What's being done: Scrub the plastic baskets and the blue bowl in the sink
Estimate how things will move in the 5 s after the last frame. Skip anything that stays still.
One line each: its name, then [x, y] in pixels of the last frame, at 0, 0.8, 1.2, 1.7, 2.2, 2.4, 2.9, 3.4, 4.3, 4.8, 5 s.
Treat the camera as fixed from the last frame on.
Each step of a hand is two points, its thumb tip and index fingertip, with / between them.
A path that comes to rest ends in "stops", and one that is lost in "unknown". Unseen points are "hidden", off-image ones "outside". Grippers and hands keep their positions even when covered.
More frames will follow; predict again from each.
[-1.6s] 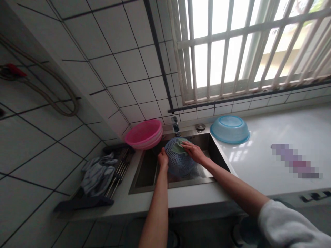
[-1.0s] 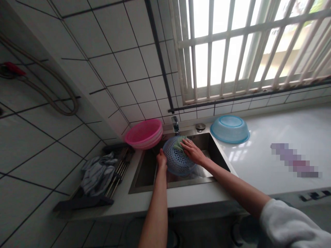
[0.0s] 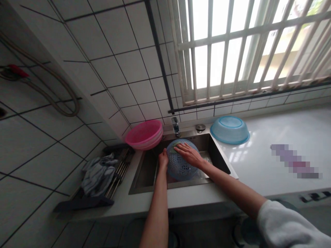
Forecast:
pale blue perforated basket: [183, 159] [181, 157] [178, 155] [160, 147] [149, 130] [143, 131] stops
green scrubbing cloth: [177, 148] [180, 144] [197, 148] [199, 148] hidden hidden hidden hidden hidden hidden hidden
blue plastic bowl: [230, 130] [230, 130] [230, 130] [230, 130] [230, 130] [230, 130] [230, 130] [230, 130] [183, 150] [185, 154] [183, 151]
left hand: [165, 148]/[169, 153] [163, 147]/[168, 152] [160, 147]/[165, 152] [136, 160]/[141, 163] [143, 129]/[142, 129] [151, 137]/[151, 138] [168, 144]/[169, 141] [168, 151]/[170, 151] [168, 152]/[169, 151] [171, 146]/[164, 139] [171, 131]/[164, 122]
right hand: [182, 154]/[174, 148] [185, 151]/[177, 145] [196, 141]/[196, 141] [195, 146]/[196, 143] [190, 143]/[194, 151] [190, 144]/[191, 151] [192, 157]/[193, 156] [215, 141]/[218, 138] [199, 150]/[201, 146] [199, 147]/[201, 147] [198, 145]/[199, 145]

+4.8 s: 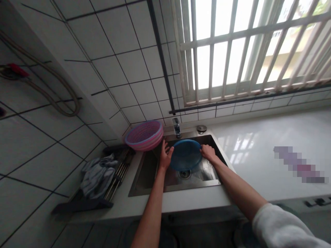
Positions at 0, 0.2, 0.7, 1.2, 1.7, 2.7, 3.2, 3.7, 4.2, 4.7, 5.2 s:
blue plastic bowl: [186, 155] [184, 152] [182, 152] [183, 158] [183, 161] [184, 159] [184, 160] [185, 157] [185, 156] [187, 156] [188, 154]
left hand: [172, 147]/[165, 140] [172, 132]/[165, 123] [174, 121]/[176, 118] [170, 143]/[169, 140] [173, 153]/[172, 149] [177, 154]/[173, 147] [175, 154]/[174, 147] [179, 161]/[174, 146] [179, 161]/[175, 147] [181, 161]/[175, 146] [171, 139]/[167, 132]
right hand: [201, 149]/[202, 148] [199, 147]/[200, 146] [197, 145]/[198, 146] [198, 147]/[197, 148] [195, 153]/[199, 151] [194, 149]/[197, 151] [197, 154]/[200, 153] [197, 152]/[196, 149] [197, 154]/[200, 153] [200, 149]/[202, 149] [202, 147]/[203, 147]

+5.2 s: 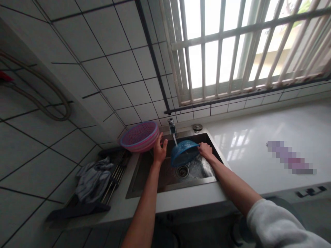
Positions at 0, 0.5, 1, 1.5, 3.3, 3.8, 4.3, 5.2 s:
green scrubbing cloth: hidden hidden hidden hidden [188, 147] [186, 147] [188, 149] [179, 148]
blue plastic bowl: [185, 154] [184, 155] [185, 157] [183, 162] [185, 160] [186, 161] [186, 158] [189, 152]
left hand: [166, 139]/[163, 132] [173, 130]/[169, 123] [179, 151]/[173, 143] [176, 152]/[173, 147] unknown
right hand: [198, 146]/[199, 146] [197, 147]/[199, 148] [196, 146]/[196, 143] [191, 138]/[192, 145] [190, 140]/[187, 144] [189, 143]/[189, 147] [192, 142]/[190, 144] [179, 144]/[173, 147]

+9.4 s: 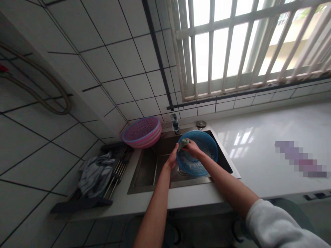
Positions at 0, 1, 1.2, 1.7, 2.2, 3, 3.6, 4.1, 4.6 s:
green scrubbing cloth: [183, 144] [180, 158] [179, 155] [179, 159] [180, 156] [184, 147] [188, 141] [179, 147] [178, 156]
blue plastic bowl: [197, 153] [194, 152] [193, 152] [190, 151] [194, 154] [197, 153] [195, 152] [194, 152] [193, 151]
right hand: [182, 145]/[182, 144] [182, 160]/[180, 159] [181, 157]/[179, 156] [180, 161]/[178, 160] [180, 157]/[179, 155] unknown

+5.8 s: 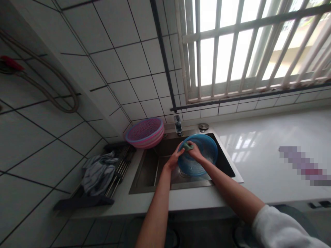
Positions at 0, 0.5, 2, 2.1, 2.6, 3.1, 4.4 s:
green scrubbing cloth: [187, 147] [182, 159] [190, 143] [186, 148] [191, 142] [183, 153] [185, 152]
left hand: [184, 149]/[185, 143] [181, 146]/[184, 145] [181, 146]/[186, 144] [179, 145]/[186, 147] [181, 145]/[188, 145] [177, 144]/[186, 146] [183, 147]/[184, 143]
right hand: [185, 149]/[185, 147] [182, 159]/[182, 158] [187, 143]/[187, 142] [183, 152]/[183, 150] [190, 141]/[189, 140] [184, 152]/[182, 149] [182, 152]/[181, 149]

